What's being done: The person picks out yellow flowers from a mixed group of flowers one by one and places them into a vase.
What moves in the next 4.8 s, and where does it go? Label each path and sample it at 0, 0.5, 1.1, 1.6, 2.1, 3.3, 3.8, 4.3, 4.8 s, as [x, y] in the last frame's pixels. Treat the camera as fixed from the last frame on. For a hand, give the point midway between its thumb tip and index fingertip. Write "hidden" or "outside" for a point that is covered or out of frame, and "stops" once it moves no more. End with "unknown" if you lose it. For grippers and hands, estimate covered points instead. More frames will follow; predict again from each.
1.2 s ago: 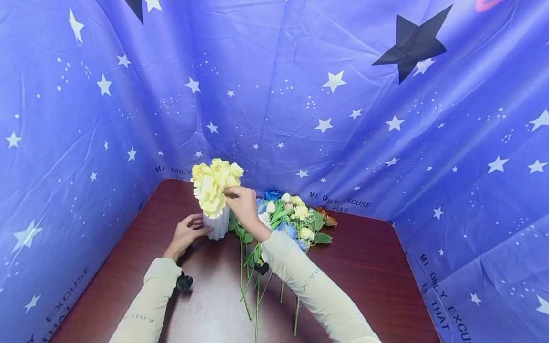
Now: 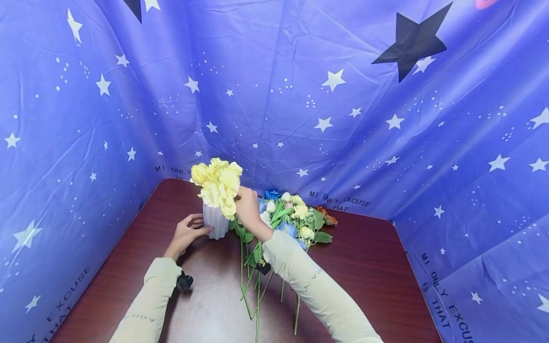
right hand: [242, 201] [248, 201] [248, 202] [242, 199] [262, 192] [312, 229] [311, 246] [309, 251] [305, 249]

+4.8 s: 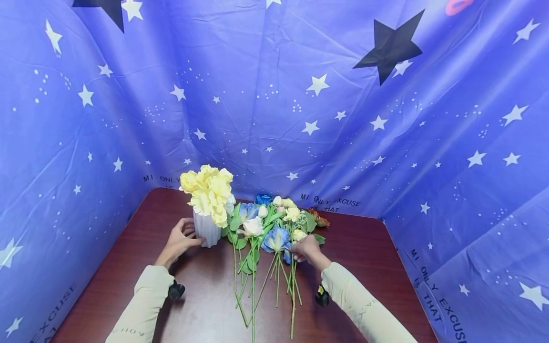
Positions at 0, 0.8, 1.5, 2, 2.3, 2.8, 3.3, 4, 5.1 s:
yellow three-bloom flower stem: [294, 231] [295, 229] [294, 227] [299, 227] [301, 228] [297, 228] [298, 221] [298, 200] [304, 177]
right hand: [298, 252] [302, 251] [300, 251] [303, 249] [305, 247] [304, 247] [304, 241] [303, 221] [304, 195]

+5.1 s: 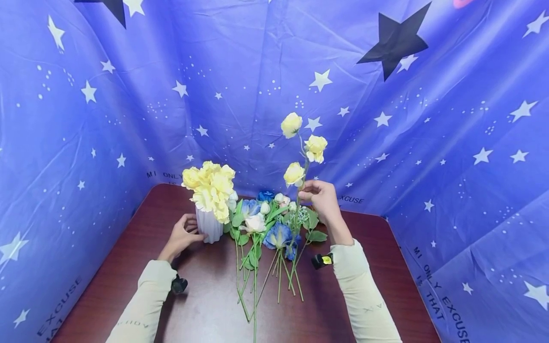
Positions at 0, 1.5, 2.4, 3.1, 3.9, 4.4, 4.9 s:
yellow three-bloom flower stem: [305, 174] [306, 143] [308, 140] [292, 144] [275, 147] [264, 151] [257, 156]
right hand: [306, 192] [293, 156] [289, 149] [276, 153] [264, 156] [262, 161] [248, 168]

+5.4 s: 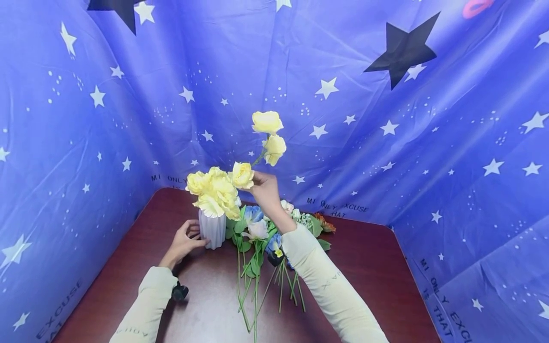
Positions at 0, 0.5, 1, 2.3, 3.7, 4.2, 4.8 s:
yellow three-bloom flower stem: [254, 165] [249, 168] [242, 168] [236, 175] [231, 174] stops
right hand: [247, 178] [242, 182] [238, 182] [235, 190] stops

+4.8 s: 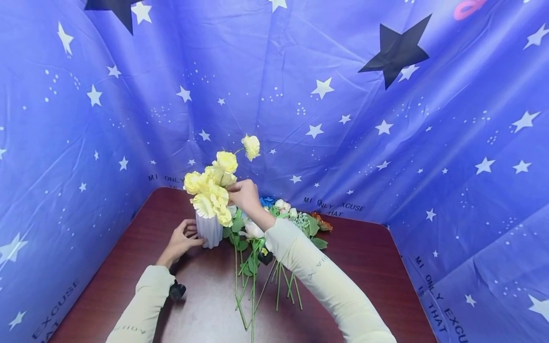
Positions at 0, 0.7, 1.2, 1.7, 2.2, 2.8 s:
left hand: [208, 232] [208, 233] [208, 232] [208, 231] [207, 230] [183, 200]
right hand: [229, 191] [229, 193] [234, 192] [245, 191] [258, 186] [285, 176]

